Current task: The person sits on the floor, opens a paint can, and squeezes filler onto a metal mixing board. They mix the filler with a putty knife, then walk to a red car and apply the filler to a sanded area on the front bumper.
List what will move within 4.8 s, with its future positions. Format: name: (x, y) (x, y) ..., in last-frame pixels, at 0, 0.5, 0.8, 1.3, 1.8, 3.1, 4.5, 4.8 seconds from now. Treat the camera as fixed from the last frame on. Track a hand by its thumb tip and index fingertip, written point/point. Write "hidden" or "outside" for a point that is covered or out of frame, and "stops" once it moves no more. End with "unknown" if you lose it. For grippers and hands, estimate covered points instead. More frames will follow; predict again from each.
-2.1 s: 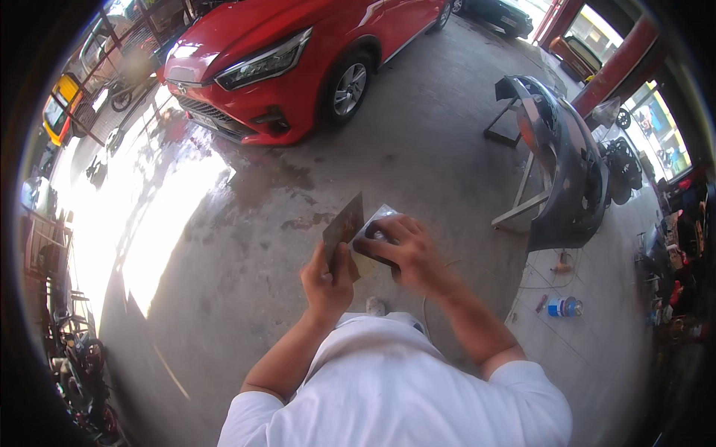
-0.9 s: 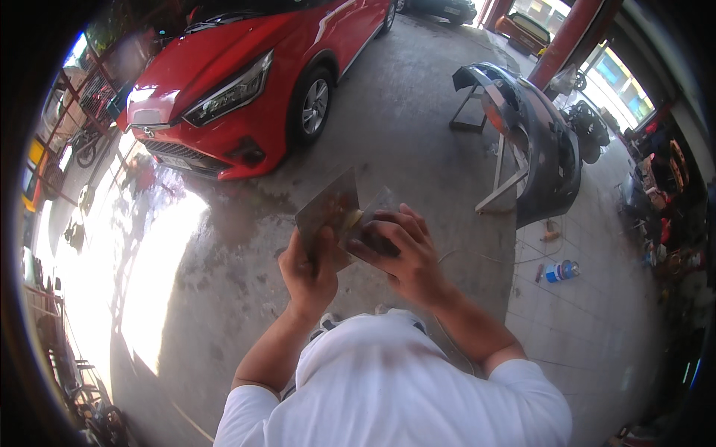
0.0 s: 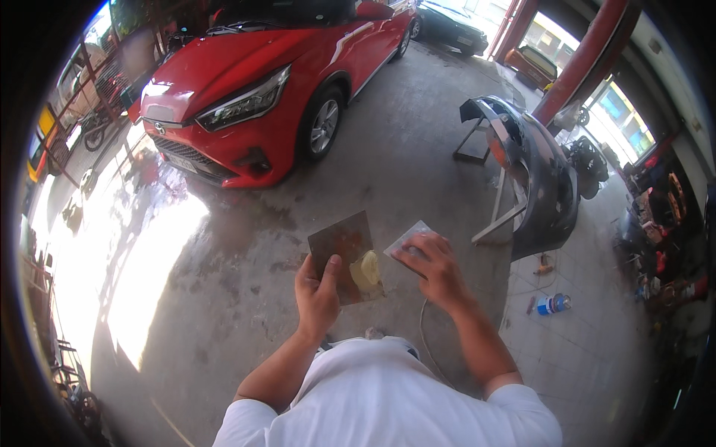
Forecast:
rusty metal mixing board: (347, 257) (338, 238) (370, 245) (396, 237) (391, 224) (377, 250) (372, 253) (375, 242)
putty knife with dark grip: (412, 246) (392, 285) (431, 263) (425, 283) (419, 277) (417, 301) (434, 254) (409, 270)
left hand: (335, 257)/(338, 246) (324, 230)/(326, 218) (352, 246)/(356, 233) (385, 245)/(392, 229) (375, 232)/(380, 221) (362, 238)/(367, 230) (353, 242)/(359, 234) (366, 252)/(370, 241)
right hand: (418, 266)/(397, 255) (384, 316)/(376, 303) (429, 283)/(407, 271) (414, 308)/(400, 290) (414, 300)/(397, 283) (406, 314)/(397, 302) (433, 278)/(414, 256) (412, 295)/(387, 275)

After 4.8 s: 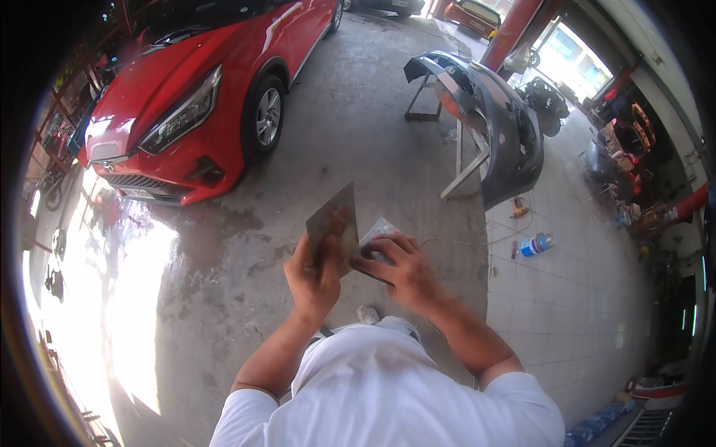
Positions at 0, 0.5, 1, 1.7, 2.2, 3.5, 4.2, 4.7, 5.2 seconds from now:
rusty metal mixing board: (335, 227) (329, 231) (308, 202) (328, 240) (299, 224) (277, 225) (343, 239) (348, 213) (349, 211)
putty knife with dark grip: (378, 248) (405, 217) (368, 250) (396, 232) (378, 279) (352, 271) (410, 235) (390, 263) (405, 263)
left hand: (327, 241)/(329, 227) (314, 225)/(317, 216) (299, 212)/(299, 198) (310, 242)/(314, 229) (290, 240)/(288, 225) (266, 233)/(263, 222) (330, 244)/(331, 233) (332, 212)/(335, 200) (336, 220)/(339, 204)
right hand: (388, 272)/(356, 258) (408, 243)/(383, 229) (374, 273)/(349, 267) (409, 253)/(381, 242) (381, 297)/(359, 294) (356, 288)/(331, 291) (417, 261)/(394, 242) (387, 290)/(377, 284) (401, 285)/(381, 276)

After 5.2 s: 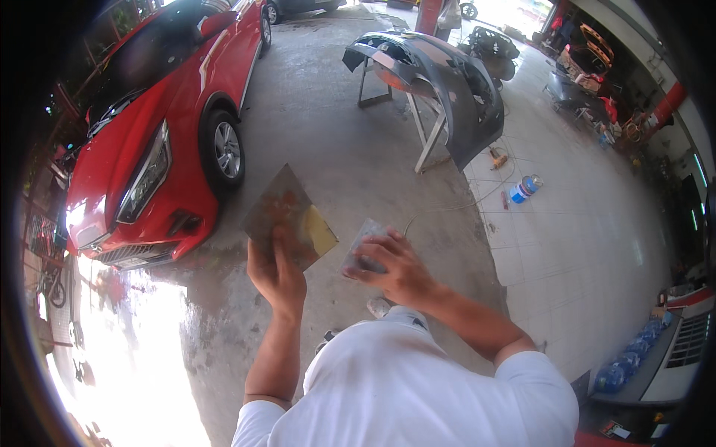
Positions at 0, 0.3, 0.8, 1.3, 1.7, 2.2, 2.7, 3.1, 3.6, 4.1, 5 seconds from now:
rusty metal mixing board: (289, 218) (281, 221) (302, 246) (264, 256) (262, 282) (231, 296) (249, 307) (219, 303) (232, 299) (239, 281) (249, 291)
putty knife with dark grip: (366, 249) (353, 241) (344, 261) (332, 272) (318, 228) (274, 270) (275, 237) (278, 285) (293, 283) (277, 272) (301, 281)
left hand: (280, 231)/(279, 215) (272, 235)/(270, 216) (274, 245)/(275, 235) (252, 266)/(249, 253) (250, 288)/(246, 275) (231, 303)/(223, 293) (241, 313)/(236, 303) (216, 311)/(210, 304) (225, 306)/(220, 297) (239, 297)/(232, 289) (236, 301)/(233, 287)
right hand: (370, 271)/(344, 269) (361, 265)/(332, 267) (344, 282)/(325, 276) (345, 291)/(315, 295) (336, 247)/(299, 248) (303, 287)/(269, 299) (299, 247)/(269, 258) (307, 302)/(282, 317) (318, 293)/(289, 311) (298, 290)/(268, 302) (313, 292)/(282, 282)

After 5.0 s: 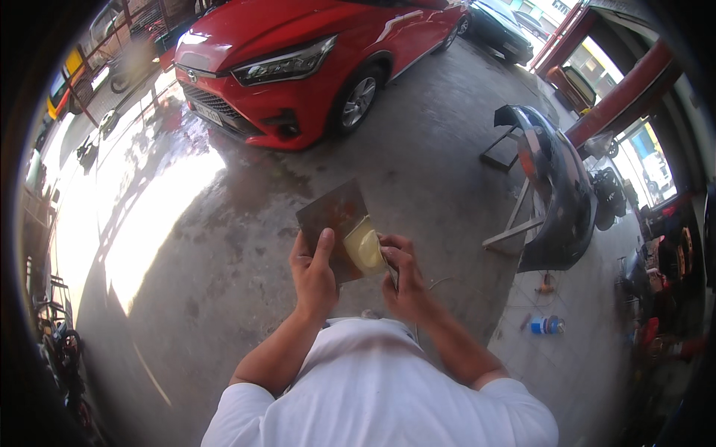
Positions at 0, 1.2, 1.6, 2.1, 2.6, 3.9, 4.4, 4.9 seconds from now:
rusty metal mixing board: (340, 231) (270, 228) (187, 249) (149, 257) (102, 201) (84, 159) (96, 119) (121, 92)
putty knife with dark grip: (388, 261) (339, 262) (241, 243) (168, 235) (135, 199) (88, 155) (109, 121) (129, 92)
left hand: (324, 230)/(327, 216) (268, 232)/(267, 222) (186, 256)/(184, 250) (136, 258)/(139, 249) (101, 210)/(100, 206) (79, 163)/(83, 159) (93, 124)/(95, 119) (117, 95)/(120, 92)
right hand: (385, 277)/(379, 250) (349, 288)/(320, 284) (256, 274)/(218, 268) (188, 256)/(156, 251) (143, 214)/(125, 217) (89, 168)/(80, 164) (107, 129)/(100, 129) (125, 101)/(122, 98)

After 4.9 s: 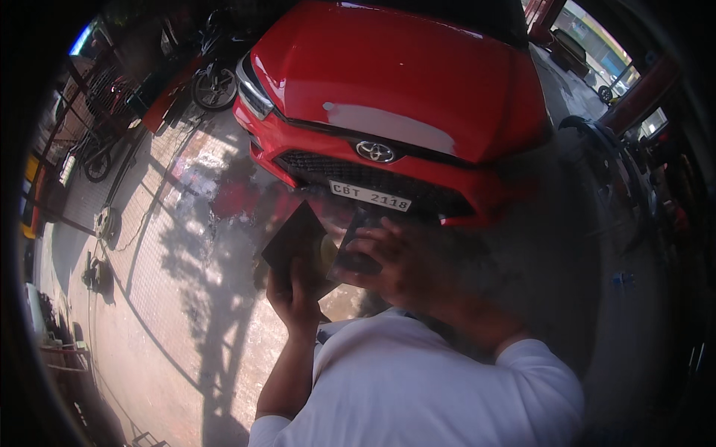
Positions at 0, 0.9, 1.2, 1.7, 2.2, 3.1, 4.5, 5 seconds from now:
rusty metal mixing board: (301, 250) (291, 138) (332, 175) (349, 145) (353, 160) (333, 157) (347, 177) (327, 157)
putty knife with dark grip: (359, 248) (312, 193) (398, 188) (367, 200) (393, 214) (371, 198) (390, 223) (355, 221)
left hand: (292, 263)/(287, 247) (276, 137)/(286, 129) (320, 172)/(331, 167) (333, 139)/(341, 134) (338, 156)/(349, 153) (320, 158)/(330, 151) (336, 173)/(345, 167) (321, 156)/(331, 153)
right hand: (367, 276)/(342, 272) (304, 212)/(281, 189) (396, 216)/(374, 185) (361, 220)/(340, 188) (391, 234)/(387, 202) (370, 223)/(349, 202) (399, 243)/(382, 208) (352, 245)/(331, 223)

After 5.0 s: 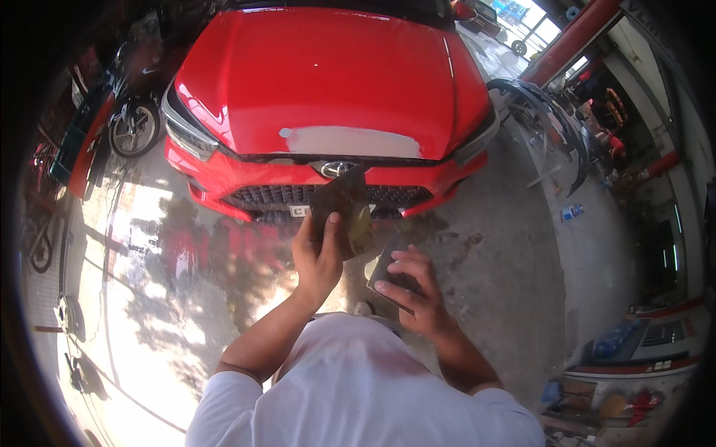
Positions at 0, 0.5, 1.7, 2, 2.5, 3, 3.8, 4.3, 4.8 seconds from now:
rusty metal mixing board: (340, 212) (367, 229) (347, 206) (341, 201) (371, 247) (312, 218) (213, 151) (223, 135) (230, 134)
putty knife with dark grip: (393, 272) (396, 246) (391, 244) (392, 240) (429, 233) (345, 240) (330, 189) (317, 144) (326, 153)
left hand: (335, 214)/(341, 206) (357, 234)/(359, 220) (344, 217)/(348, 202) (333, 212)/(339, 195) (360, 245)/(364, 234) (295, 213)/(298, 204) (192, 153)/(199, 150) (206, 130)/(214, 128) (217, 127)/(225, 125)
right hand: (391, 292)/(377, 284) (400, 274)/(375, 259) (394, 271)/(372, 260) (389, 271)/(371, 262) (427, 261)/(406, 244) (351, 268)/(330, 244) (360, 182)/(331, 170) (306, 156)/(308, 138) (311, 163)/(316, 147)

